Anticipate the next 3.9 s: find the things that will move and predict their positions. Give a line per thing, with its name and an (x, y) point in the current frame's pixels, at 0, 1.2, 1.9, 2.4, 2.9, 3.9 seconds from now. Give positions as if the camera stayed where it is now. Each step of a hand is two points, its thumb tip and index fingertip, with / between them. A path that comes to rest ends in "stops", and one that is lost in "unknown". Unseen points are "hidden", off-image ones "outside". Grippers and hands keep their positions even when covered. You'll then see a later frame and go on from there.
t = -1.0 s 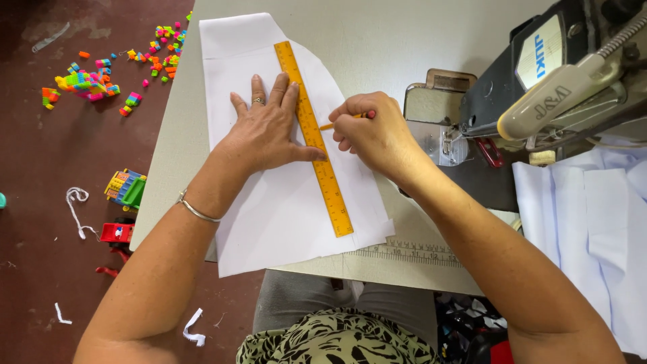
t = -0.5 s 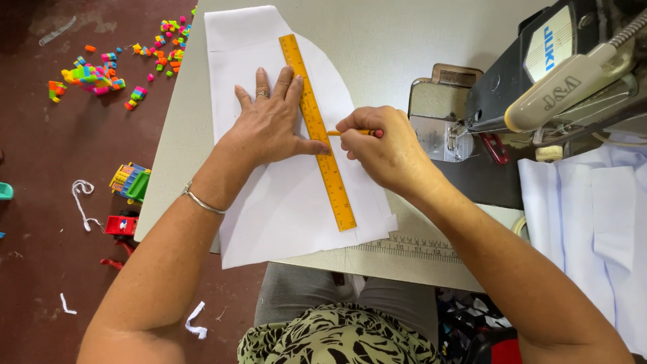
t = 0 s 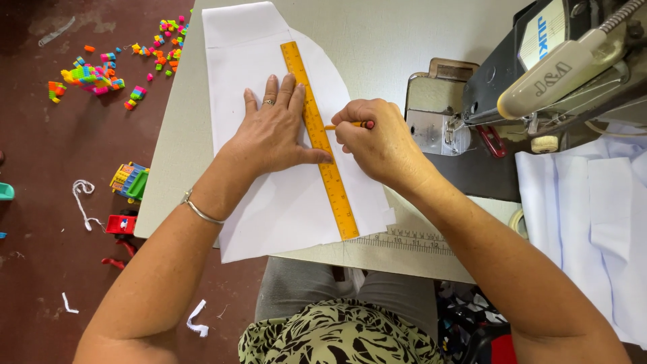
yellow ruler: (319, 141) (324, 149) (382, 177) (388, 172) stops
yellow pencil: (349, 125) (390, 211) (442, 228) (448, 171) (478, 183) (505, 175)
left hand: (335, 158)/(300, 88) (339, 170)/(302, 95) (395, 195)/(374, 120) outside/(370, 362) (338, 330)/(337, 321) unknown
right hand: (348, 134)/(332, 130) (371, 218)/(367, 229) (422, 259)/(423, 221) (429, 220)/(440, 180) (458, 223)/(481, 194) (545, 216)/(565, 202)

